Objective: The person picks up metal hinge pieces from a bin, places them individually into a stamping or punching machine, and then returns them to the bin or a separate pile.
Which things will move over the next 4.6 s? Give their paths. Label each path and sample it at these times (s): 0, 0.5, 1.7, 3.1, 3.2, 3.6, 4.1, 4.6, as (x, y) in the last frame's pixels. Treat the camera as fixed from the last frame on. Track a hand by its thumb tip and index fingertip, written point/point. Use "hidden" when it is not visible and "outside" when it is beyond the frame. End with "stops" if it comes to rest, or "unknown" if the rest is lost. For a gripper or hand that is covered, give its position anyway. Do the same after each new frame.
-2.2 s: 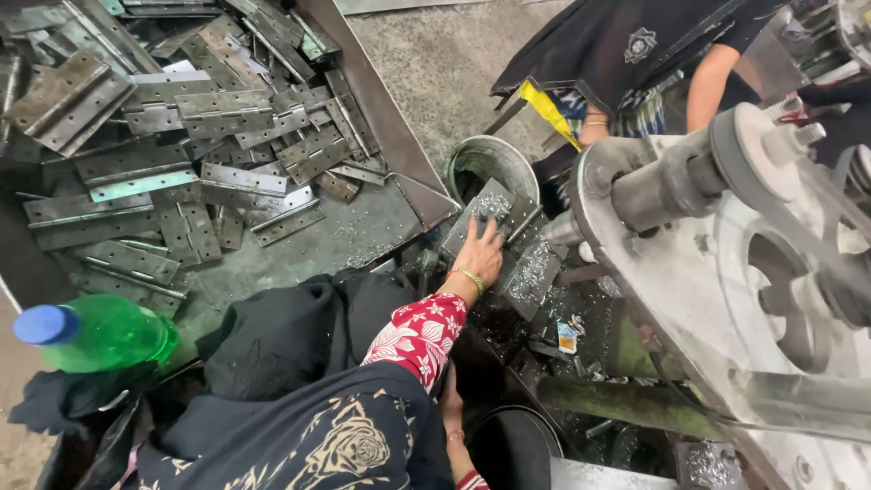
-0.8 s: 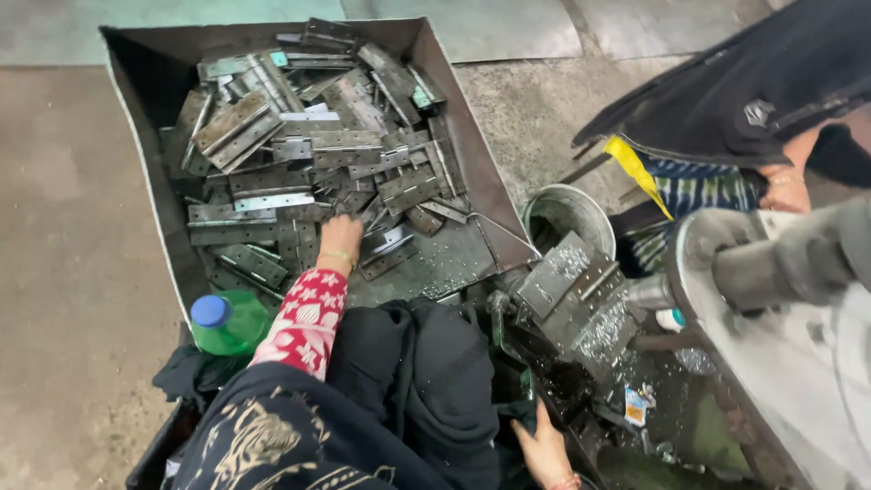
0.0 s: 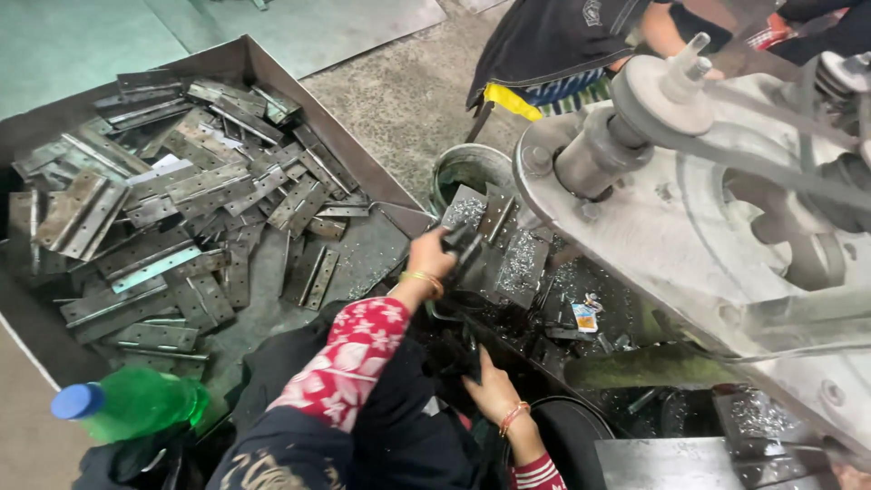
steel butt hinge: (498, 218) (501, 210) (501, 199) hidden hidden hidden hidden hidden
steel butt hinge: (463, 253) (472, 265) (478, 249) (494, 228) (494, 222) (507, 218) (485, 241) (475, 266)
cloth-wrapped machine lever: (470, 358) (468, 358) (458, 375) (468, 374) (473, 362) (469, 378) (469, 363) (465, 367)
left hand: (451, 252)/(450, 227) (459, 306)/(463, 289) (475, 286)/(474, 277) (489, 267)/(486, 257) (490, 266)/(486, 255) (498, 254)/(495, 243) (475, 287)/(472, 280) (463, 314)/(467, 300)
right hand: (465, 378)/(482, 341) (468, 379)/(486, 342) (450, 390)/(476, 355) (463, 390)/(485, 350) (476, 385)/(492, 348) (458, 394)/(482, 357) (468, 382)/(485, 345) (462, 381)/(483, 344)

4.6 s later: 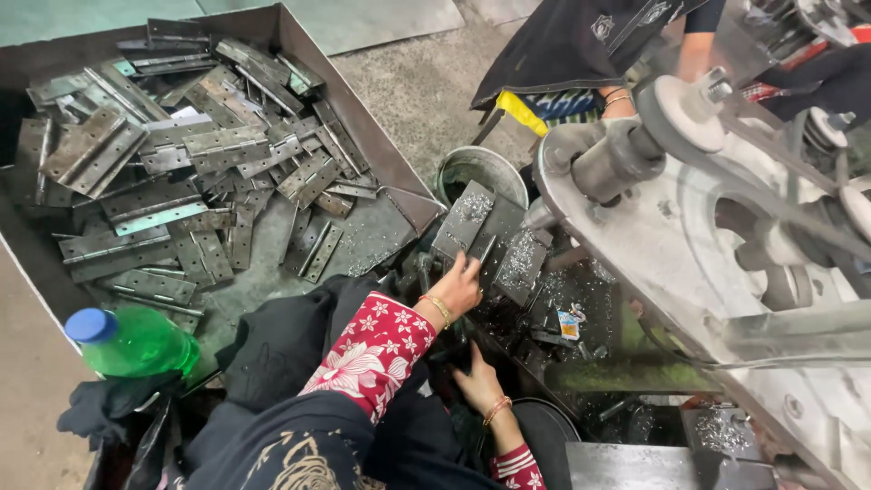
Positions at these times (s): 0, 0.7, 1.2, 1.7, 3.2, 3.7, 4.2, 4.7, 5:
steel butt hinge: (485, 257) (489, 275) (517, 294) (486, 266) (494, 239) (505, 233) (507, 222) (505, 216) (494, 220)
cloth-wrapped machine lever: (460, 353) (460, 354) (462, 357) (462, 357) (450, 368) (451, 372) (468, 361) (454, 365) (456, 351)
left hand: (465, 302)/(469, 291) (479, 303)/(479, 291) (506, 272)/(505, 266) (468, 281)/(473, 261) (484, 275)/(481, 264) (491, 266)/(490, 256) (494, 263)/(490, 251) (490, 250)/(489, 243) (397, 223)/(397, 206)
right hand: (453, 368)/(476, 337) (452, 368)/(474, 340) (523, 314)/(531, 305) (483, 304)/(491, 277) (436, 382)/(462, 352) (439, 384)/(465, 355) (467, 386)/(484, 355) (447, 374)/(470, 345) (456, 364)/(471, 340)

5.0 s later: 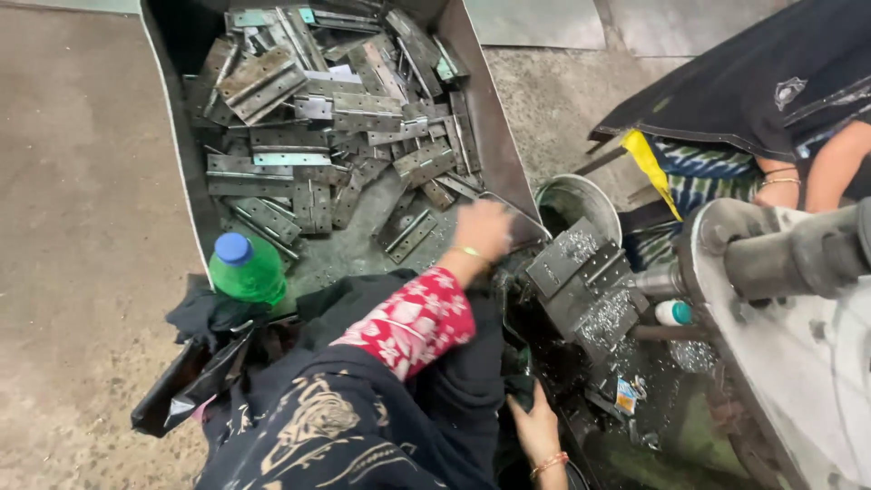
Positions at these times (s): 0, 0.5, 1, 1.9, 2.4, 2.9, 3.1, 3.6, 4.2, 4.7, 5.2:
steel butt hinge: (603, 268) (603, 268) (603, 268) (627, 258) (629, 251) hidden hidden hidden hidden hidden hidden
steel butt hinge: (396, 219) (398, 203) (485, 232) (579, 300) (585, 290) (597, 285) (600, 281) (612, 277) (617, 272) (619, 272) (611, 275)
cloth-wrapped machine lever: (519, 388) (523, 393) (518, 388) (517, 392) (512, 395) (500, 398) (518, 393) (506, 395) (507, 397) (497, 400) (522, 393)
left hand: (503, 236)/(508, 219) (384, 212)/(382, 190) (468, 227)/(476, 198) (555, 320)/(559, 314) (563, 319)/(560, 309) (569, 317)/(568, 306) (571, 310)/(571, 301) (579, 311)/(579, 299) (589, 305)/(591, 292) (586, 306)/(589, 291) (575, 312)/(575, 300)
right hand: (511, 399)/(533, 379) (513, 402)/(538, 381) (505, 399)/(532, 374) (503, 409)/(535, 384) (495, 406)/(532, 384) (484, 405)/(516, 385) (506, 410)/(534, 389) (489, 404)/(526, 383) (490, 413)/(522, 390) (484, 405)/(518, 388) (510, 409)/(537, 387)

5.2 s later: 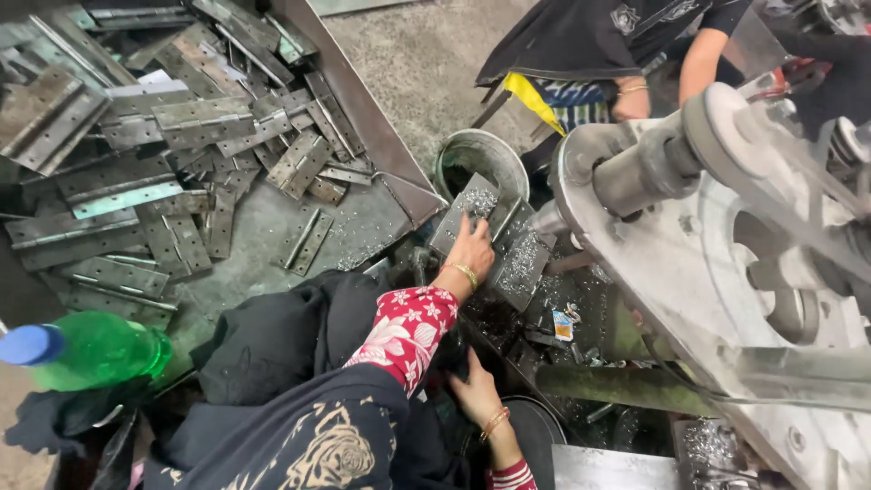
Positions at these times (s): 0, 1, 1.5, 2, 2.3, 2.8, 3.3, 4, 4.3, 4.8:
steel butt hinge: (505, 223) (481, 282) (520, 286) (484, 266) (488, 258) (494, 250) (495, 238) (500, 231) (503, 222) (496, 212)
cloth-wrapped machine lever: (457, 358) (462, 353) (456, 365) (456, 365) (455, 365) (453, 367) (440, 371) stops
left hand: (484, 267)/(482, 256) (481, 303)/(483, 289) (487, 258)/(494, 242) (462, 298)/(468, 278) (468, 288)/(470, 275) (474, 281)/(473, 270) (479, 274)/(475, 263) (482, 272)/(479, 261) (487, 260)/(484, 247) (472, 240)/(473, 228)
right hand: (452, 376)/(472, 347) (465, 353)/(481, 333) (526, 315)/(541, 307) (478, 324)/(492, 295) (446, 379)/(471, 347) (444, 383)/(471, 352) (424, 385)/(453, 353) (433, 382)/(458, 349) (442, 389)/(464, 352) (434, 382)/(458, 348)

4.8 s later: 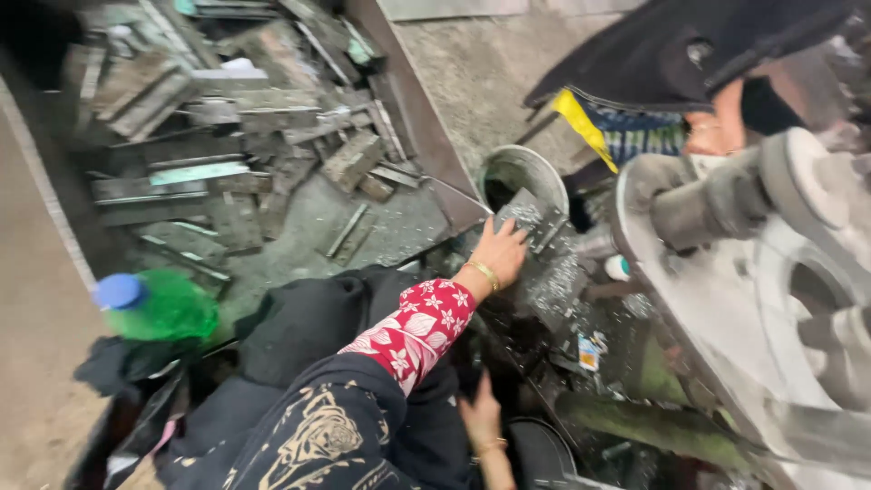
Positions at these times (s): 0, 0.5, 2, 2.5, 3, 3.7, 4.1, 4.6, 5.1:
steel butt hinge: (546, 233) (546, 238) (555, 237) (561, 227) (561, 217) hidden hidden hidden hidden
steel butt hinge: (351, 233) (350, 227) (523, 281) (526, 268) (528, 259) (540, 250) (543, 245) (551, 239) (550, 238)
left hand: (518, 257)/(520, 245) (339, 237)/(341, 217) (491, 316)/(495, 295) (499, 305)/(504, 292) (506, 295)/(505, 280) (514, 280)/(512, 273) (514, 276)/(512, 268) (526, 272)/(525, 259) (519, 274)/(517, 263)
right hand: (457, 393)/(486, 363) (468, 382)/(491, 355) (467, 391)/(496, 357) (447, 396)/(480, 368) (456, 385)/(488, 356) (465, 387)/(489, 357) (433, 391)/(472, 362) (441, 389)/(472, 365) (464, 391)/(487, 365)

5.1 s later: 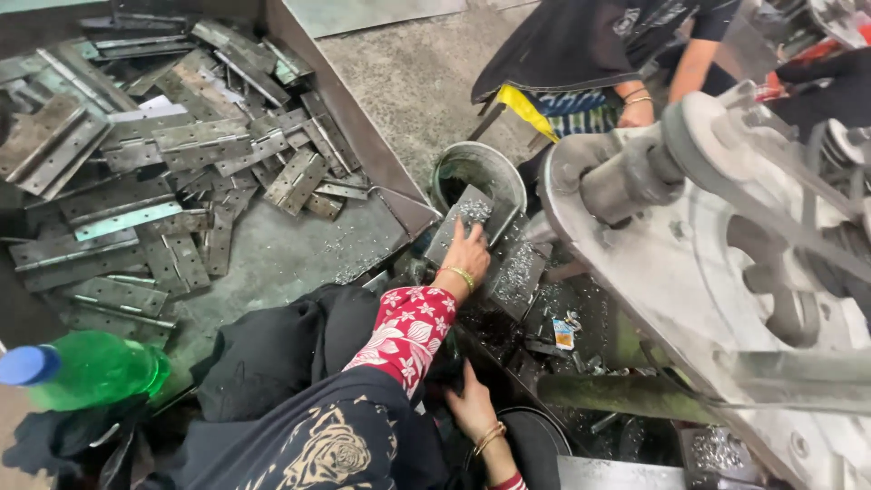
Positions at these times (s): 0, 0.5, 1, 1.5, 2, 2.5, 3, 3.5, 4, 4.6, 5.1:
steel butt hinge: (502, 227) (503, 228) (486, 265) (489, 286) (522, 300) (485, 265) (491, 255) (492, 245) (501, 236) (506, 231) (513, 228)
cloth-wrapped machine lever: (452, 372) (454, 373) (460, 365) (461, 369) (460, 372) (460, 372) (447, 375) (459, 365) (466, 369) (457, 373) (449, 389)
left hand: (481, 268)/(478, 257) (490, 253)/(485, 245) (464, 304)/(459, 296) (470, 321)/(472, 306) (503, 272)/(506, 262) (468, 305)/(467, 284) (469, 292)/(473, 276) (476, 281)/(476, 270) (485, 273)/(483, 264) (489, 273)/(487, 261) (494, 267)/(489, 255)
right hand: (450, 393)/(469, 362) (449, 392)/(471, 357) (454, 382)/(474, 347) (453, 379)/(474, 348) (527, 323)/(535, 314) (474, 320)/(483, 286) (431, 388)/(462, 354) (456, 384)/(475, 349) (460, 387)/(481, 353) (446, 386)/(470, 349) (447, 396)/(463, 364)

